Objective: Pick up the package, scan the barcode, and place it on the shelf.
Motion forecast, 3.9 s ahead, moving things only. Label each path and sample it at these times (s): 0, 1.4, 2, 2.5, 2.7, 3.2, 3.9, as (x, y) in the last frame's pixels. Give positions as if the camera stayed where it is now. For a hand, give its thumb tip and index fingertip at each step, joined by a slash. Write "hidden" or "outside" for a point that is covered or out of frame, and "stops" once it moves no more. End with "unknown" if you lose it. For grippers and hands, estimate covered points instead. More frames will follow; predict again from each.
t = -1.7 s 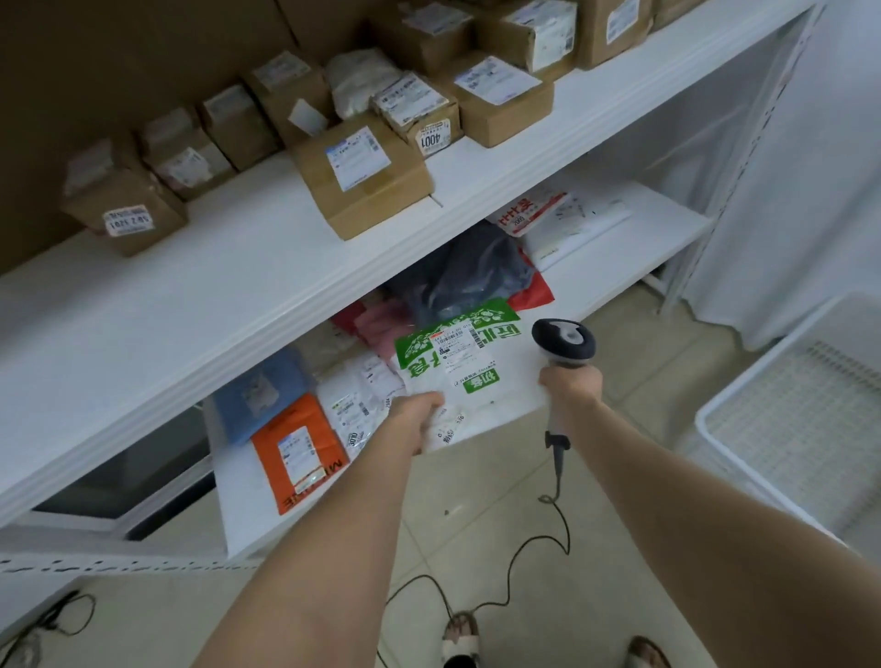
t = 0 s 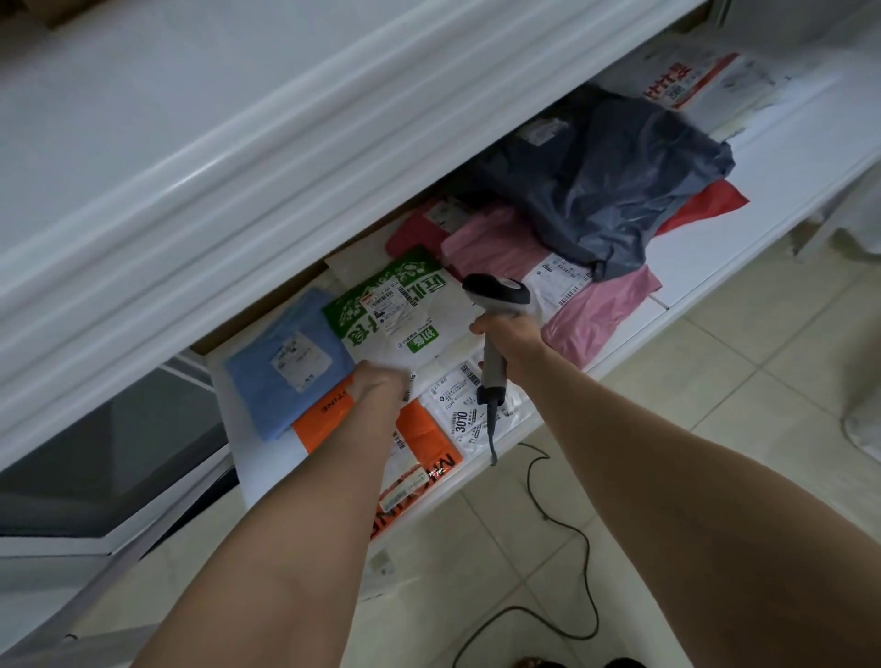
green and white mailer bag: (403, 317) (382, 307) (382, 307) hidden hidden hidden hidden
grey and black barcode scanner: (497, 320) hidden outside outside outside outside (844, 94)
left hand: (401, 391)/(384, 373) outside outside outside outside outside (799, 133)/(782, 120)

